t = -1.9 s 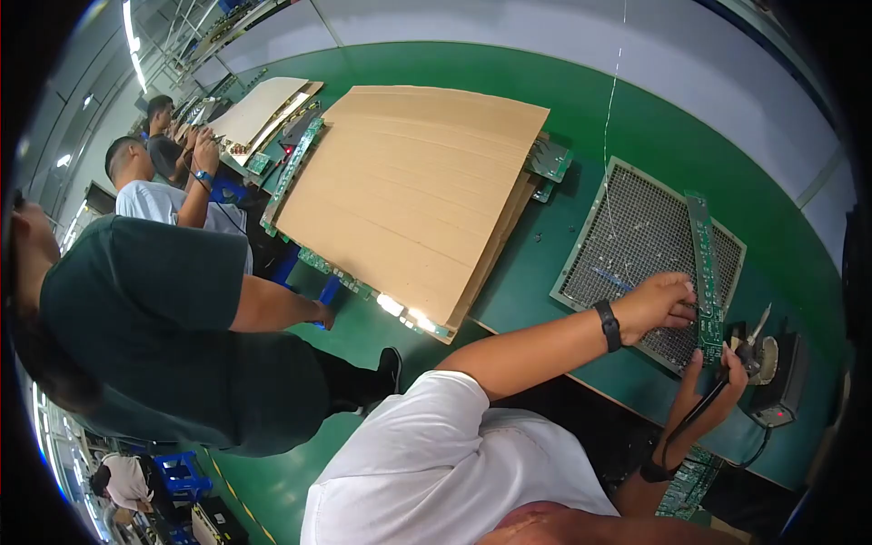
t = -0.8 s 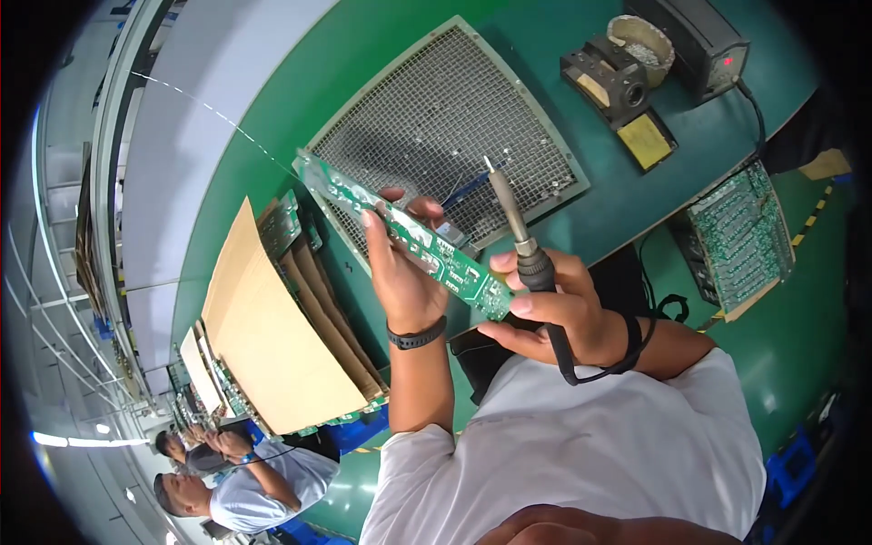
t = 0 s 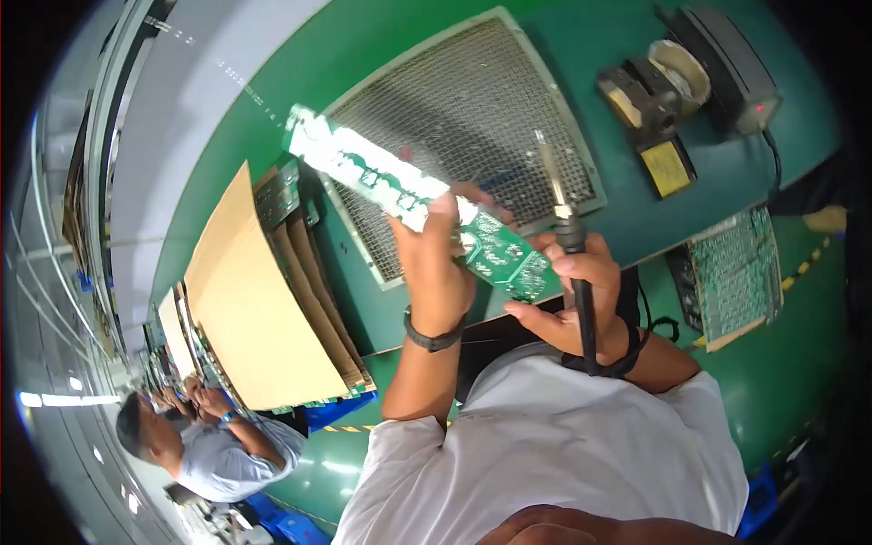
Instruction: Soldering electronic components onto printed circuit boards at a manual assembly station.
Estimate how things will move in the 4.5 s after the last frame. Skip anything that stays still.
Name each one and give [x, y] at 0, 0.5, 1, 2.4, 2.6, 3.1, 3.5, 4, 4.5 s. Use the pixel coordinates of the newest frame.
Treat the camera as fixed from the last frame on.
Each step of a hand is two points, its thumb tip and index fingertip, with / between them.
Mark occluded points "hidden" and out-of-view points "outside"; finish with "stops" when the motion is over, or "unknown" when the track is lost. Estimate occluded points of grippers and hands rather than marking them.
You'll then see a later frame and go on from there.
long green circuit board: [420, 204] [439, 141] [435, 112] [426, 125] [432, 127] [439, 129] stops
black-handled soldering iron: [571, 237] [596, 226] [593, 187] [575, 215] [558, 213] [543, 212] [537, 211] [541, 223] [537, 214]
left hand: [430, 196]/[419, 158] [472, 153]/[429, 123] [477, 132]/[452, 107] [462, 132]/[452, 132] stops
right hand: [516, 312]/[562, 270] [543, 262]/[587, 208] [556, 245]/[592, 186] [598, 253]/[606, 209] [569, 256]/[585, 211] [545, 254]/[568, 209] [538, 251]/[558, 210] [543, 265]/[558, 222] [533, 253]/[545, 221]

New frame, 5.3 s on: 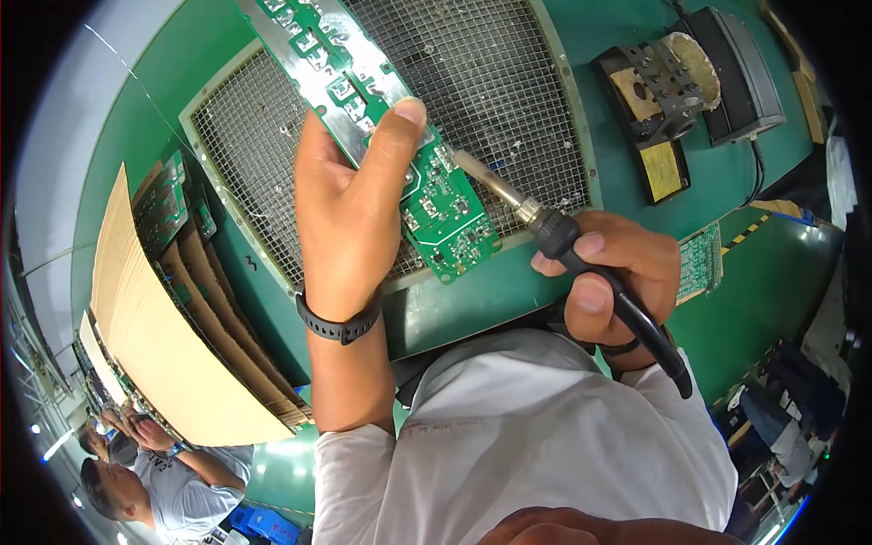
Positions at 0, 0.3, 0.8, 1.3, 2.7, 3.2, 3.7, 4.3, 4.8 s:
long green circuit board: [365, 109] [371, 111] [373, 111] [378, 112] [322, 145] [378, 50] [401, 1] outside [435, 11]
black-handled soldering iron: [559, 234] [564, 230] [566, 242] [556, 258] [606, 216] [676, 152] [693, 109] [702, 132] [695, 128]
left hand: [409, 108]/[395, 106] [411, 109]/[398, 106] [413, 107]/[402, 106] [422, 103]/[405, 106] [321, 90]/[354, 87] [422, 48]/[410, 44] [448, 12]/[438, 1] [477, 12]/outside [483, 35]/[470, 31]
right hand: [563, 303]/[590, 233] [582, 292]/[599, 220] [584, 314]/[604, 237] [555, 325]/[583, 258] [636, 282]/[649, 203] [695, 154]/[682, 119] [694, 97]/[687, 70] [700, 117]/[693, 85] [698, 121]/[692, 88]

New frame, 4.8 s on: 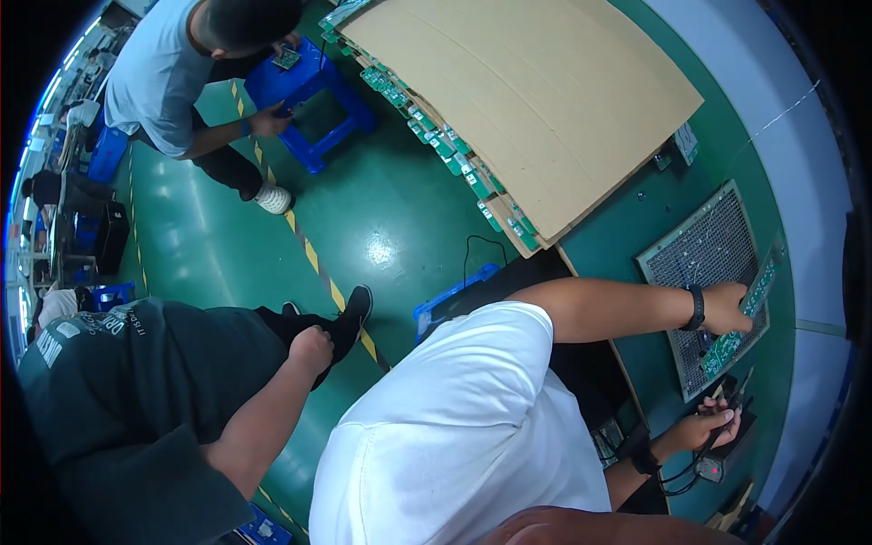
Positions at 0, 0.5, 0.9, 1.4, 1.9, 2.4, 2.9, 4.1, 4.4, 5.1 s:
long green circuit board: [749, 308] [747, 330] [736, 281] [745, 308] [750, 323] [757, 322] [760, 305] [709, 402] [708, 397] [767, 327]
black-handled soldering iron: [726, 416] [719, 439] [709, 443] [701, 448] [707, 451] [705, 450] [704, 450] [705, 452] [704, 448] [704, 461]
left hand: [745, 328]/[740, 320] [743, 340]/[738, 333] [732, 297]/[728, 293] [751, 299]/[747, 310] [769, 299]/[763, 320] [771, 305]/[770, 326] [739, 337]/[750, 325] [715, 342]/[737, 351] [716, 341]/[737, 349] [730, 353]/[755, 301]
right hand: [733, 412]/[737, 407] [729, 425]/[733, 418] [711, 438]/[720, 440] [702, 442]/[710, 444] [699, 451]/[706, 455] [697, 451]/[704, 455] [693, 451]/[701, 456] [696, 456]/[702, 459] [695, 453]/[701, 456] [708, 452]/[710, 453]

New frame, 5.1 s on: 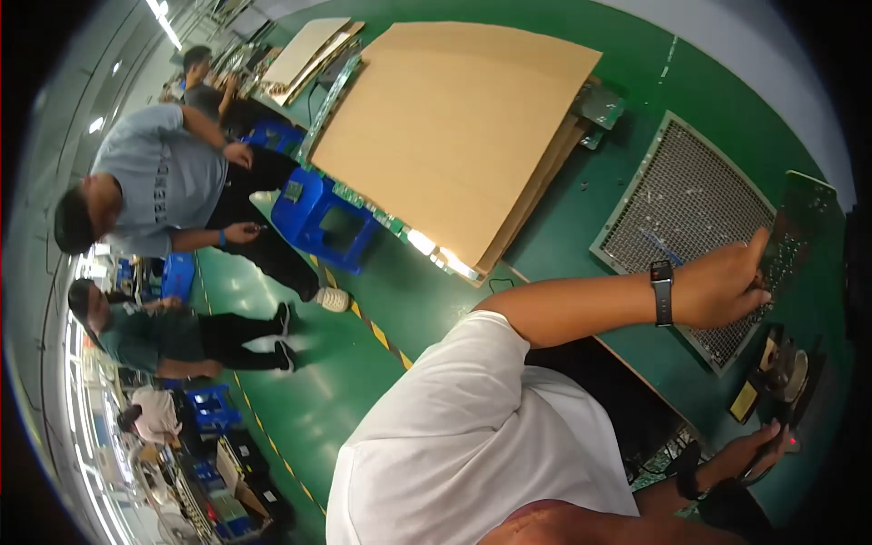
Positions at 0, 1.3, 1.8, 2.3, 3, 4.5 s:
long green circuit board: [788, 248] [758, 242] [753, 243] stops
black-handled soldering iron: [779, 436] [785, 417] [796, 411] [777, 396] [735, 359] [753, 353]
thin silver solder wire: [665, 68] hidden hidden [671, 77] [712, 69] [668, 53]
left hand: [756, 302]/[762, 225] [754, 264]/[738, 250] [737, 272]/[727, 254] [665, 276]/[676, 264] [697, 347]/[714, 335] [714, 281]/[724, 276]
right hand: [781, 424]/[787, 423] [783, 400]/[792, 399] [796, 403]/[804, 402] [771, 398]/[783, 390] [718, 366]/[727, 354] [757, 367]/[759, 365]

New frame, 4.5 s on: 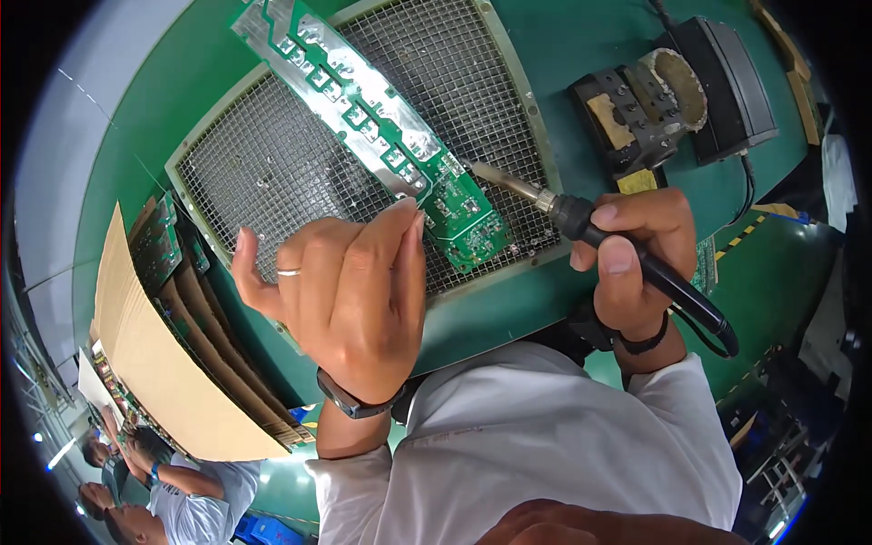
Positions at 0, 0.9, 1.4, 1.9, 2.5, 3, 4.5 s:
black-handled soldering iron: [578, 221] [580, 228] [722, 176] [593, 255] [577, 232] [711, 158] [545, 262]
thin silver solder wire: [116, 125] [144, 120] [133, 122] [119, 126] [132, 128] hidden [139, 276]
left hand: [405, 226]/[401, 217] [398, 236]/[398, 226] [387, 244]/[389, 235] [404, 230]/[406, 221] [405, 231]/[403, 221] [381, 232]/[385, 226] [419, 226]/[412, 226]
right hand: [605, 249]/[612, 209] [605, 257]/[611, 218] [710, 202]/[722, 185] [612, 296]/[631, 250] [588, 269]/[597, 239] [707, 192]/[729, 182] [547, 298]/[572, 271]

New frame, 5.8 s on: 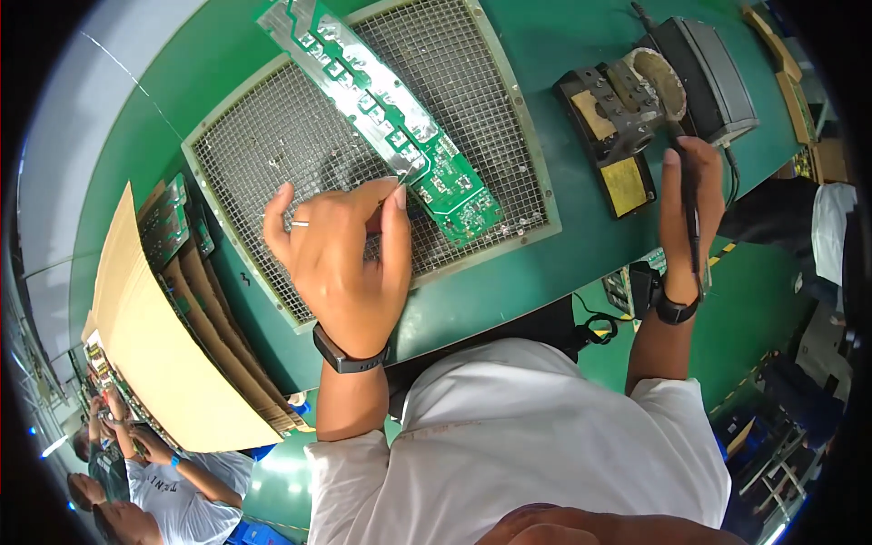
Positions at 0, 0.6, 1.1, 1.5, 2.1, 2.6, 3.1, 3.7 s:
long green circuit board: [381, 112] [381, 112] [361, 92] outside [347, 428] [225, 520] [42, 204] [116, 141]
black-handled soldering iron: [680, 143] [663, 161] [629, 197] [604, 200] [585, 216] [588, 200] [591, 179] [619, 174]
thin silver solder wire: [157, 109] [176, 113] stops
left hand: [393, 197]/[393, 195] [300, 164]/[290, 146] outside outside [399, 504]/[405, 524] [241, 522]/[227, 532] [42, 212]/[38, 223] [127, 172]/[116, 165]
right hand: [680, 154]/[691, 143] [660, 189]/[681, 171] [618, 228]/[637, 200] [597, 238]/[610, 211] [572, 252]/[583, 224] [577, 236]/[586, 204] [585, 217]/[591, 191] [610, 192]/[620, 163]

